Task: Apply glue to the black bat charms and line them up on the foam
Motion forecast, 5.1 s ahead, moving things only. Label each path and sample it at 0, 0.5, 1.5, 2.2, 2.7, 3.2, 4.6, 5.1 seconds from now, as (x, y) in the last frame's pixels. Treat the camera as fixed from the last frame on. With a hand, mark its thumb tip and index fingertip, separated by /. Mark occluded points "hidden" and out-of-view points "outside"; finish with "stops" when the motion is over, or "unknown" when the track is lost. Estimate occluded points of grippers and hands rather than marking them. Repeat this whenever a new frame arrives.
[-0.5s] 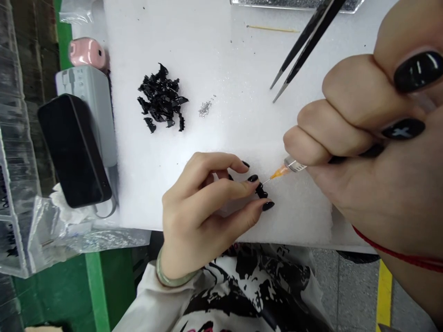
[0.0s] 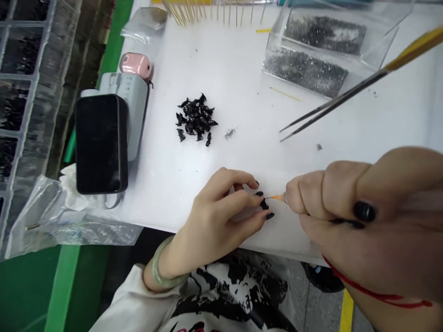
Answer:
glue syringe with orange needle: hidden (381, 165) (356, 161) (349, 161) (354, 159) hidden hidden (364, 154)
black bat charm: (264, 204) (261, 205) (261, 207) (261, 207) (261, 207) (197, 177) stops
left hand: (260, 204)/(259, 212) (255, 206)/(254, 210) (252, 206)/(255, 208) (254, 207)/(257, 207) (253, 206)/(255, 210) (193, 183)/(199, 179) (269, 210)/(265, 210) (271, 211)/(269, 209)

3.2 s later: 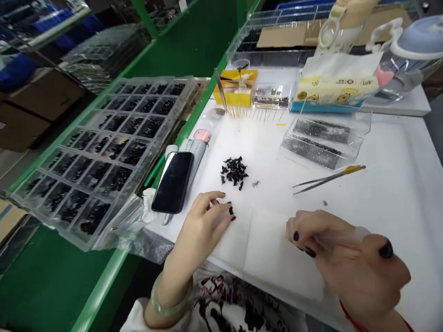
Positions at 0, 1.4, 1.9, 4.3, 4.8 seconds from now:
glue syringe with orange needle: (332, 239) (392, 229) (359, 214) hidden (376, 218)
left hand: (227, 214)/(232, 212) (287, 250)/(283, 248) (288, 251)/(287, 247) (285, 246)/(284, 254) (282, 246)/(285, 253)
right hand: (391, 227)/(312, 249) outside/(384, 240) (398, 183)/(360, 210) unknown

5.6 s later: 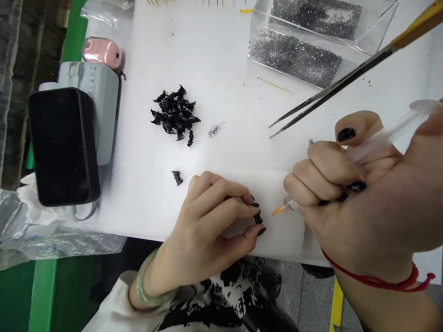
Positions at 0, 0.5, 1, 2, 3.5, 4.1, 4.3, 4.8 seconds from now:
glue syringe with orange needle: (356, 157) (354, 167) (352, 176) (342, 164) hidden hidden (348, 147) (315, 132)
black bat charm: (258, 219) (258, 217) (258, 218) (258, 219) (259, 217) (240, 224) (170, 186) (167, 184)
left hand: (251, 214)/(252, 221) (250, 213)/(251, 221) (252, 213)/(253, 221) (253, 216)/(257, 222) (252, 214)/(253, 222) (235, 220)/(232, 222) (168, 189)/(171, 187) (157, 133)/(165, 115)

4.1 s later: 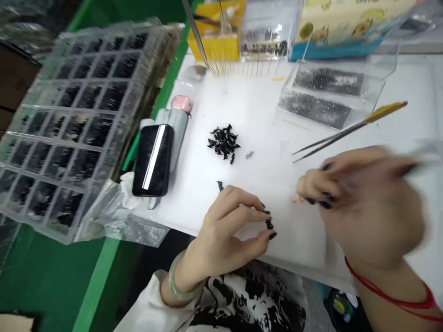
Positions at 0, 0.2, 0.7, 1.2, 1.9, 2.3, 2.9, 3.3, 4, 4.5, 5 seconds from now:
glue syringe with orange needle: (356, 177) (345, 170) (328, 159) (321, 167) (321, 168) (405, 166) (322, 176) (402, 167) (346, 166) (361, 182) (341, 203)
black bat charm: (269, 223) (212, 191) stops
black bat charm: hidden hidden hidden (210, 145) (261, 235) (259, 231) (277, 225) stops
left hand: (265, 222)/(264, 221) (209, 193)/(213, 192) (204, 151)/(212, 140) (206, 145)/(206, 147) (261, 239)/(269, 222) (256, 235)/(257, 225) (275, 224)/(281, 223) (276, 223)/(281, 221) (275, 224)/(279, 222) stops
right hand: (388, 146)/(337, 175) (332, 156)/(306, 172) (292, 167)/(303, 159) (291, 165)/(300, 160) (303, 157)/(304, 155) (395, 135)/(375, 144) (302, 171)/(302, 184) (401, 130)/(404, 153) (307, 165)/(311, 176) (385, 127)/(390, 151) (411, 137)/(402, 194)

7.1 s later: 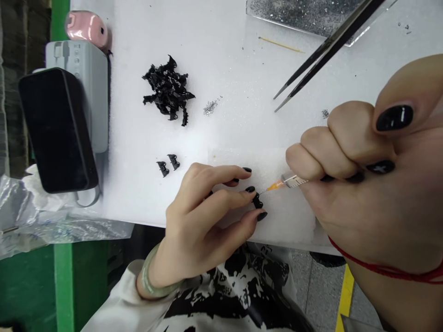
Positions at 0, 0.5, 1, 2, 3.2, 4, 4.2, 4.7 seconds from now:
glue syringe with orange needle: (339, 161) (376, 142) hidden (364, 123) (364, 121) (304, 137) (323, 122) (303, 126)
black bat charm: (258, 201) (257, 201) (255, 203) (256, 203) (256, 202) (226, 203) (147, 176) hidden
left hand: (250, 200)/(258, 208) (251, 200)/(252, 209) (247, 202)/(249, 209) (251, 205)/(259, 205) (252, 204)/(256, 205) (212, 201)/(212, 194) (148, 179)/(148, 173) (158, 127)/(159, 104)

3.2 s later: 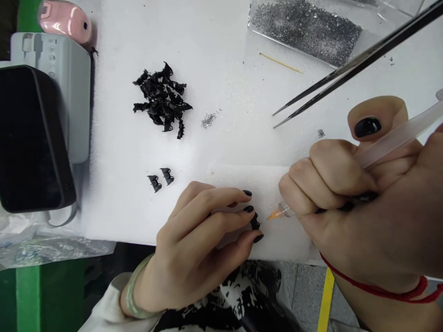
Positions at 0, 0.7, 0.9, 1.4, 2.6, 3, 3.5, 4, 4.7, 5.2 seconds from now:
glue syringe with orange needle: (367, 159) (312, 173) (329, 157) (303, 149) hidden hidden hidden hidden hidden hidden
black bat charm: (255, 222) (225, 226) (135, 190) hidden (141, 188) stops
left hand: (250, 222)/(256, 226) (209, 222)/(211, 218) (136, 194)/(137, 188) (150, 136)/(151, 112) (257, 232)/(253, 218) (244, 219)/(251, 224) (246, 220)/(249, 227) (247, 220)/(248, 228) (245, 218)/(246, 227) (245, 220)/(247, 231)

